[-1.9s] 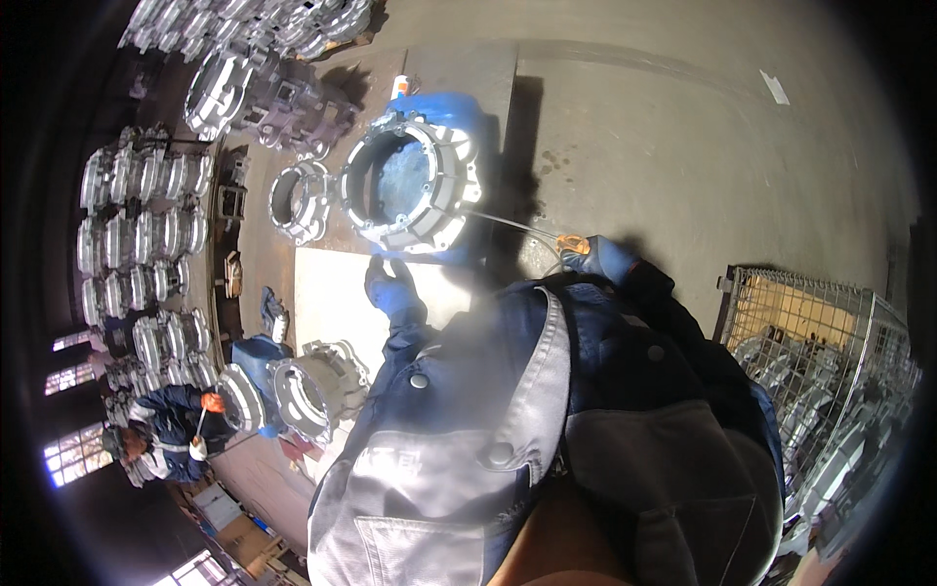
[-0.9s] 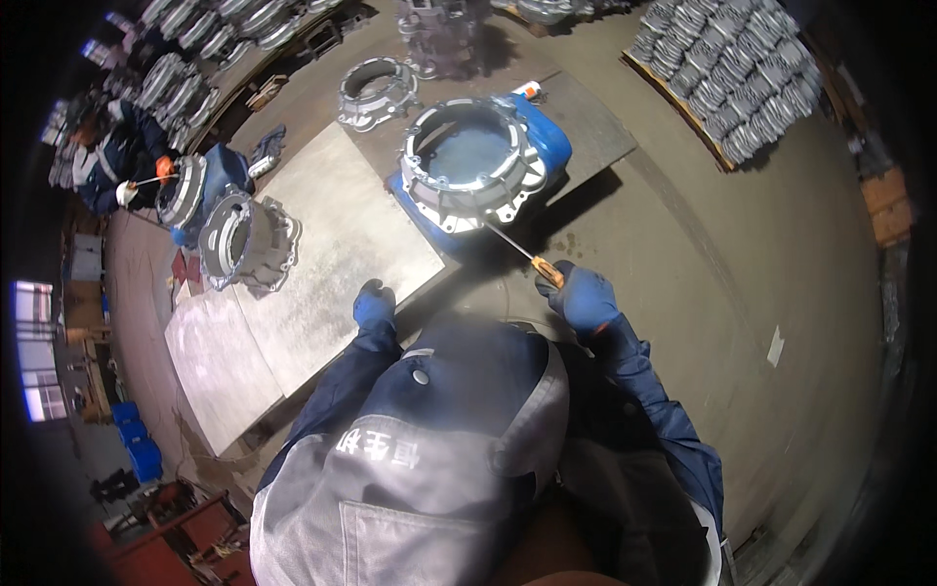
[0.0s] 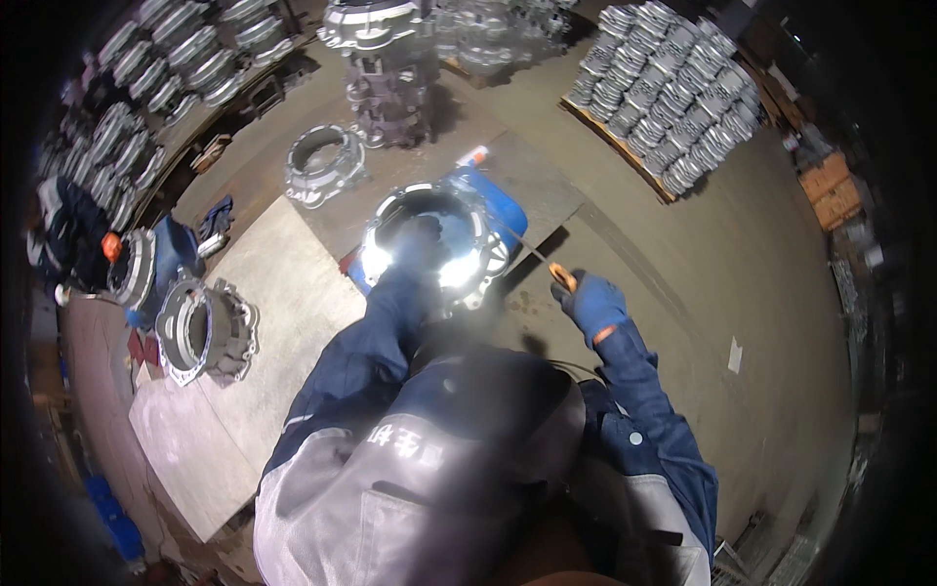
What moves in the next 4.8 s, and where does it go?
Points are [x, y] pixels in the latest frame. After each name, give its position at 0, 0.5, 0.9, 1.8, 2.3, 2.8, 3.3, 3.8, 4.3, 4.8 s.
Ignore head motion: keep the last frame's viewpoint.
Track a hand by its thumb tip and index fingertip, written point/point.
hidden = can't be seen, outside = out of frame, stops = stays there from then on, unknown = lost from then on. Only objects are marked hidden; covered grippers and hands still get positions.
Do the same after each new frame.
silver cast metal ring housing: [436, 239] [445, 248] [426, 251] [393, 253] [412, 244] [409, 236] [409, 233] [412, 233] stops
metal file with orange handle: [536, 255] [626, 332] [519, 305] [482, 243] [508, 231] [493, 323] [502, 332] [495, 323] [492, 315] [512, 287]
left hand: [436, 214]/[439, 215] [464, 190]/[467, 192] [377, 192]/[390, 198] [367, 207]/[359, 167] [421, 197]/[406, 161] [411, 179]/[406, 160] [407, 169]/[405, 159] [414, 175]/[411, 163] [408, 179]/[412, 168] [417, 183]/[420, 161]
right hand: [552, 283]/[570, 286] [611, 383]/[611, 367] [545, 331]/[539, 325] [499, 272]/[491, 276] [515, 259]/[508, 255] [534, 359]/[524, 340] [513, 372]/[508, 353] [505, 372]/[504, 358] [506, 355]/[505, 341] [507, 319]/[504, 299]

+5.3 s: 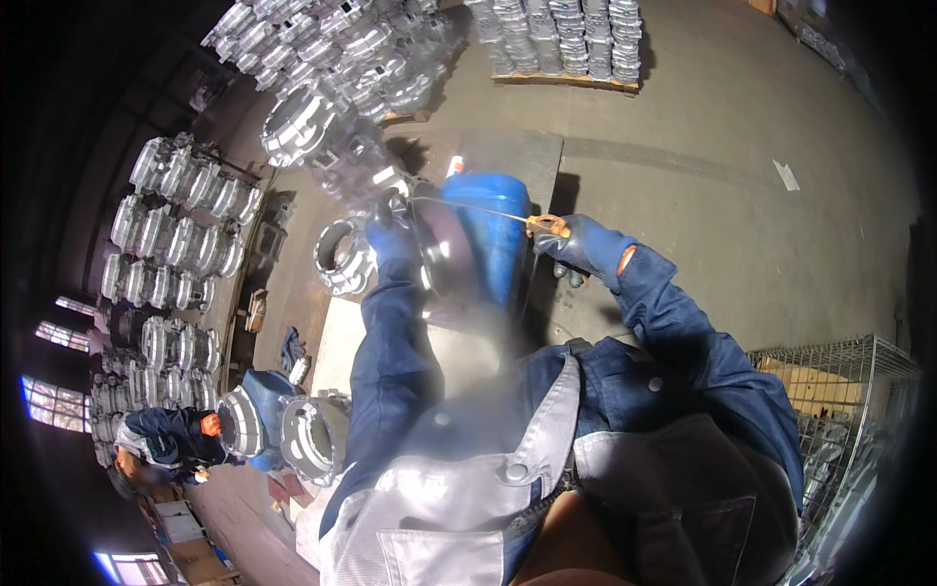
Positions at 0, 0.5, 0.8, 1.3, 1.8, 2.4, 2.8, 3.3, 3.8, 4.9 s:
metal file with orange handle: [498, 212] [506, 206] [504, 207] [508, 202] [491, 191] [496, 189] [492, 191] [494, 190] [498, 198] [500, 220]
right hand: [533, 231]/[528, 230] [545, 228]/[541, 229] [541, 222]/[538, 225] [540, 228]/[534, 222] [523, 215]/[515, 202] [518, 205]/[516, 202] [515, 201]/[515, 207] [516, 204]/[516, 200] [517, 212]/[519, 211] [517, 231]/[520, 236]

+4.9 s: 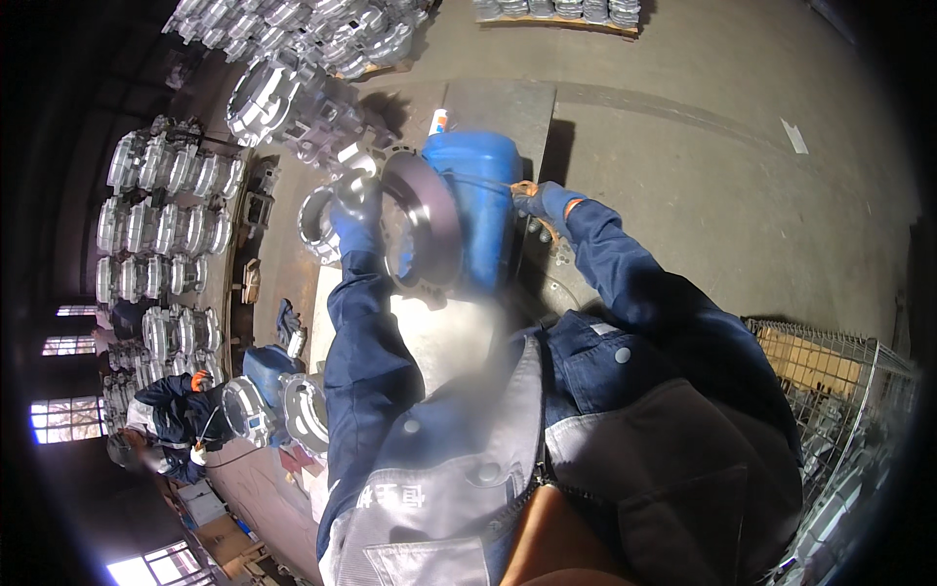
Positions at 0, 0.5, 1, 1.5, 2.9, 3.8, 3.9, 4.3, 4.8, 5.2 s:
metal file with orange handle: [486, 180] [486, 184] [527, 244] [528, 286] [500, 241] [499, 194] [491, 190] [480, 200] [495, 184] [479, 184]
right hand: [505, 193]/[510, 196] [508, 194]/[510, 201] [555, 258]/[563, 268] [595, 307]/[578, 296] [561, 275]/[548, 255] [537, 226]/[536, 216] [539, 225]/[535, 214] [531, 225]/[532, 221] [536, 217]/[534, 206] [530, 216]/[526, 206]

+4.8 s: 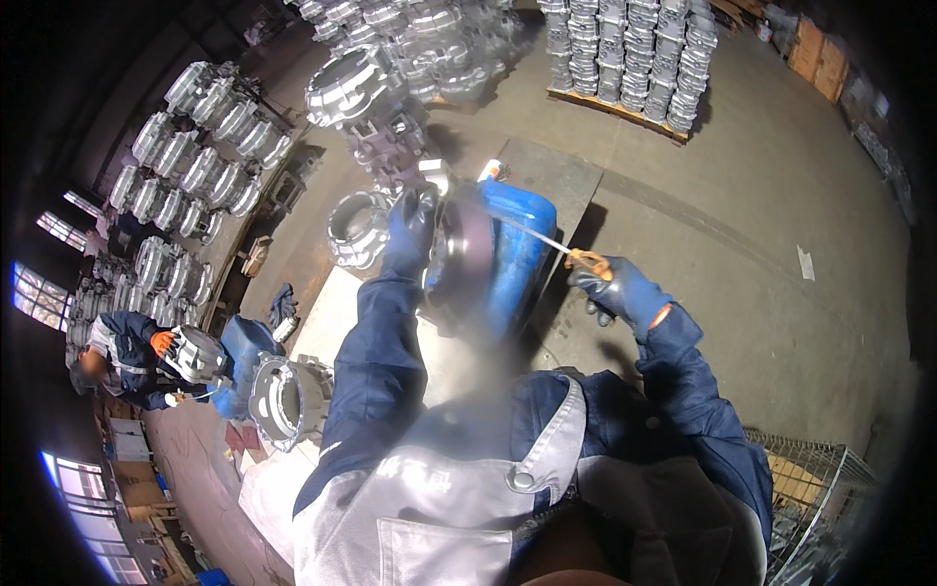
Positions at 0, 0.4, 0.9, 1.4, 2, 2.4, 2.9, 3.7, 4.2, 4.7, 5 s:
metal file with orange handle: [545, 239] [530, 234] [536, 218] [532, 211] [535, 215] [535, 213] [533, 216] [541, 231] [532, 243] stops
right hand: [573, 277]/[571, 268] [567, 275]/[563, 267] [554, 249]/[551, 238] [555, 243]/[553, 240] [549, 242]/[547, 237] [549, 230]/[550, 237] [548, 234]/[552, 233] [548, 253]/[549, 255] [544, 255]/[543, 255] [539, 261]/[542, 263] [544, 260]/[544, 263]

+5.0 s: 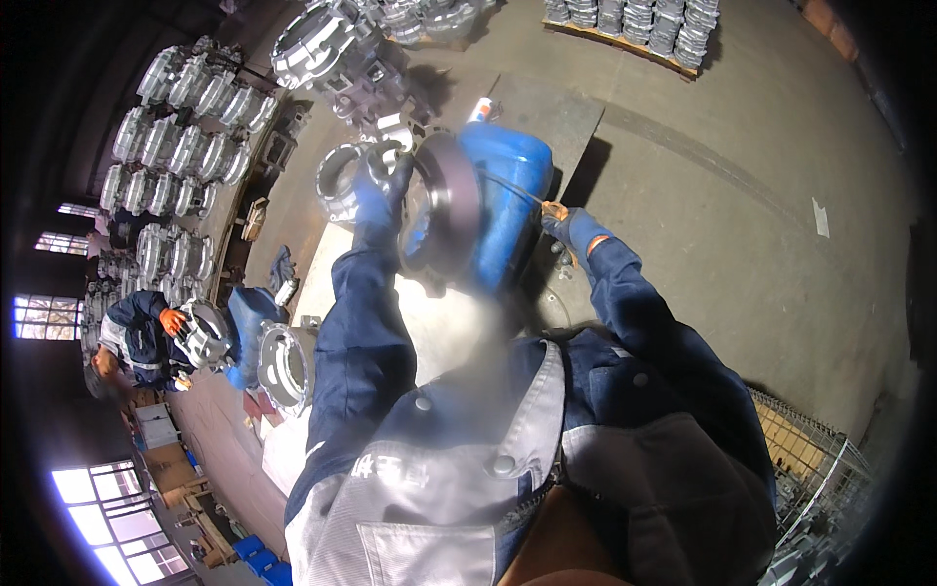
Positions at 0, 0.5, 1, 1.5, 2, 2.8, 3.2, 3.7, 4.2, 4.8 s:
silver cast metal ring housing: [435, 205] [436, 207] [434, 210] [432, 204] [429, 199] [429, 243] [456, 220] [442, 225] [434, 222] [328, 190]
metal file with orange handle: [524, 195] [523, 190] [548, 266] [539, 216] [553, 255] [475, 195] [540, 167] [574, 232] [591, 159] [598, 198]
left hand: [407, 158]/[396, 147] [407, 160]/[396, 149] [398, 156]/[384, 140] [377, 164]/[359, 171] [404, 206]/[378, 179] [446, 301]/[433, 301] [490, 273]/[480, 283] [443, 298]/[431, 292] [476, 280]/[468, 276] [313, 197]/[309, 203]
right hand: [538, 207]/[540, 208] [539, 210]/[541, 213] [567, 281]/[568, 281] [607, 248]/[594, 248] [612, 259]/[603, 254] [489, 204]/[502, 196] [572, 185]/[575, 166] [620, 247]/[625, 246] [605, 188]/[610, 190] [605, 222]/[607, 223]

